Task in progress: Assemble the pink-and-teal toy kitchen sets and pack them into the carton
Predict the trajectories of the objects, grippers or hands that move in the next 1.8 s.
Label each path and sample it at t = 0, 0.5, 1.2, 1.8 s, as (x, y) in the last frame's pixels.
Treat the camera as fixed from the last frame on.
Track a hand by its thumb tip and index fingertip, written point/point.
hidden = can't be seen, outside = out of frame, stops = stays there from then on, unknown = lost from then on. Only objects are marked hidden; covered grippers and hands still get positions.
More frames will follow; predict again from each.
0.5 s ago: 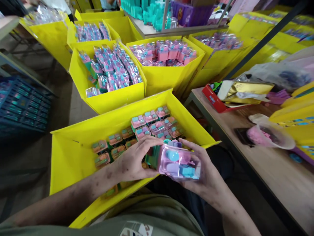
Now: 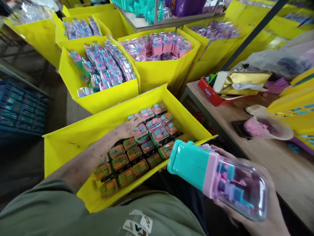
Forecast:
pink-and-teal toy kitchen set with clear cover: (216, 178) (227, 198) (225, 197) (215, 176)
right hand: (208, 192)/(228, 164) (225, 212)/(246, 184) (221, 211)/(244, 185) (212, 198)/(234, 166)

